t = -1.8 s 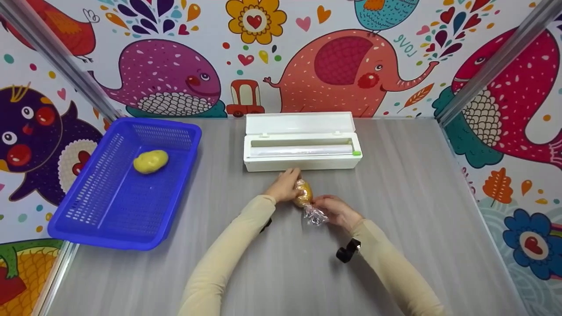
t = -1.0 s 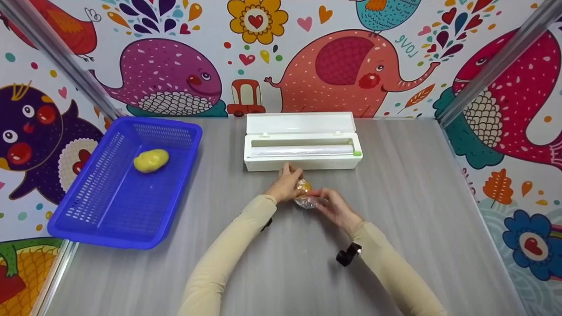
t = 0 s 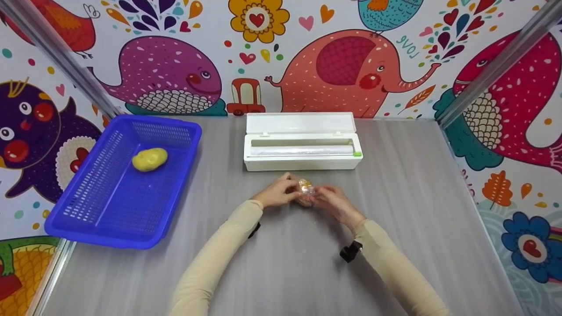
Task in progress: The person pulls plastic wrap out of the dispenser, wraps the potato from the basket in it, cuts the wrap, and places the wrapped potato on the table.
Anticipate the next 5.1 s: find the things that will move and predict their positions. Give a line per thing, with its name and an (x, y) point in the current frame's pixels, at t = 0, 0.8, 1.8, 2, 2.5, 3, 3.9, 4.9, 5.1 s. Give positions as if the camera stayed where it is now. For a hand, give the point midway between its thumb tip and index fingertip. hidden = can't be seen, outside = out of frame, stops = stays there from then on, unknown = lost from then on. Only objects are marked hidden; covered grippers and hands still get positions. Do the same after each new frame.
plastic-wrapped orange-brown potato: (305, 192) (305, 189) (308, 185) (309, 185) (310, 183) (309, 181) (302, 189) stops
left hand: (300, 198) (301, 195) (306, 183) (307, 183) (307, 188) (304, 181) (301, 193) (297, 192) (299, 200)
right hand: (312, 195) (311, 189) (308, 188) (308, 189) (312, 185) (313, 179) (302, 193) (298, 197) (297, 197)

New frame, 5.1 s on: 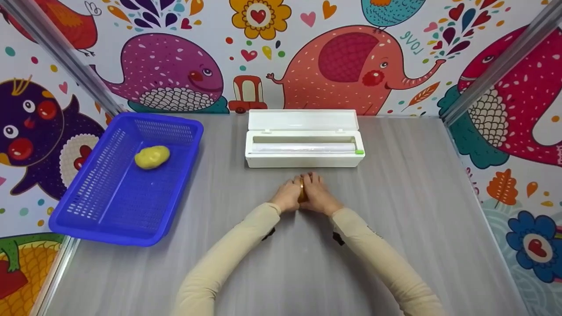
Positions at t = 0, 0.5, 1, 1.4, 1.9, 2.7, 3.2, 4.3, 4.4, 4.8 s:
plastic-wrapped orange-brown potato: (302, 191) (308, 192) (310, 192) (310, 193) (312, 197) (312, 196) (370, 181) (427, 177) stops
left hand: (301, 198) (304, 195) (307, 197) (308, 198) (311, 203) (294, 194) (253, 201) (264, 156) stops
right hand: (299, 195) (306, 195) (307, 198) (307, 197) (312, 202) (317, 199) (373, 187) (392, 167) (377, 164) (353, 156)

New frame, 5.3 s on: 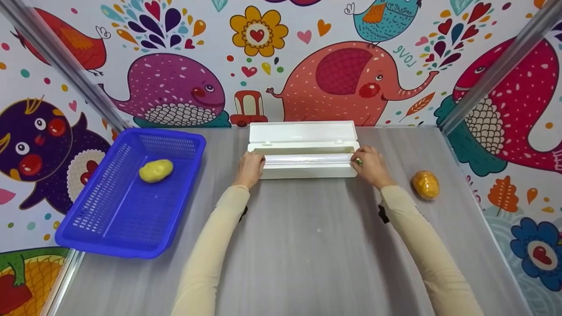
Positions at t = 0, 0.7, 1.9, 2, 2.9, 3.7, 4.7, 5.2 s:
left hand: (264, 165) (264, 161) (259, 158) (259, 157) (254, 152) (265, 167) (263, 159) (262, 154)
right hand: (351, 166) (350, 165) (351, 158) (351, 158) (352, 153) stops

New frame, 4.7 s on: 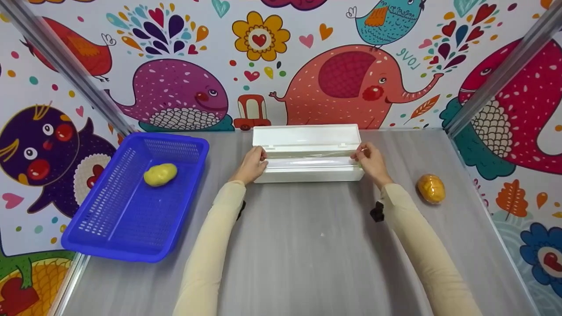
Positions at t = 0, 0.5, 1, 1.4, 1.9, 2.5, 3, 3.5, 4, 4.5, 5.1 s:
left hand: (266, 163) (264, 158) (262, 157) (261, 156) (260, 156) (260, 154) (259, 153) (258, 151) (258, 149) stops
right hand: (356, 156) (358, 155) (359, 155) (360, 153) (361, 153) (363, 153) (363, 152) (365, 150) (366, 148) (367, 145) (367, 142)

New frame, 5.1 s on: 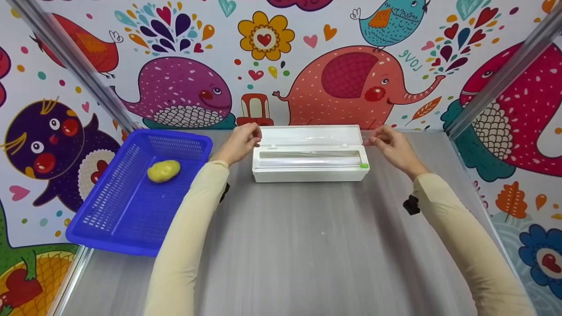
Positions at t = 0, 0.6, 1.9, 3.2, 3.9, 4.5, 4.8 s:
clear plastic wrap sheet: (312, 149) (313, 147) (314, 143) (315, 138) (316, 136) stops
left hand: (259, 143) (258, 139) (258, 131) (259, 121) (259, 116) (259, 111) (258, 109)
right hand: (369, 142) (372, 138) (375, 129) (378, 115) (381, 113) (384, 111) (385, 108)

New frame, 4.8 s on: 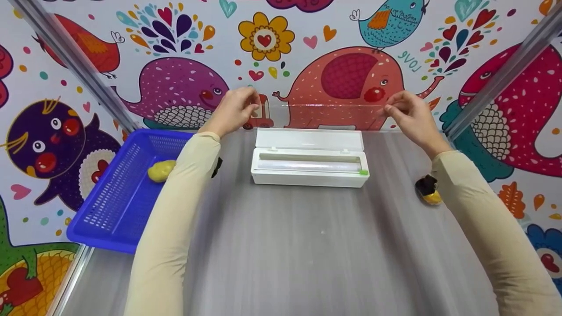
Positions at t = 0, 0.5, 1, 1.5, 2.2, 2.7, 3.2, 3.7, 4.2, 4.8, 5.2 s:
clear plastic wrap sheet: (316, 133) (316, 130) (317, 129) (316, 129) (317, 129) (316, 146) (315, 190) (310, 218) (310, 222) stops
left hand: (258, 109) (259, 104) (258, 101) (257, 100) (257, 99) (254, 121) (251, 210) (254, 258) (258, 264) (258, 265) (256, 273)
right hand: (384, 109) (388, 105) (390, 101) (391, 99) (392, 101) (396, 130) (390, 214) (368, 268) (361, 273) stops

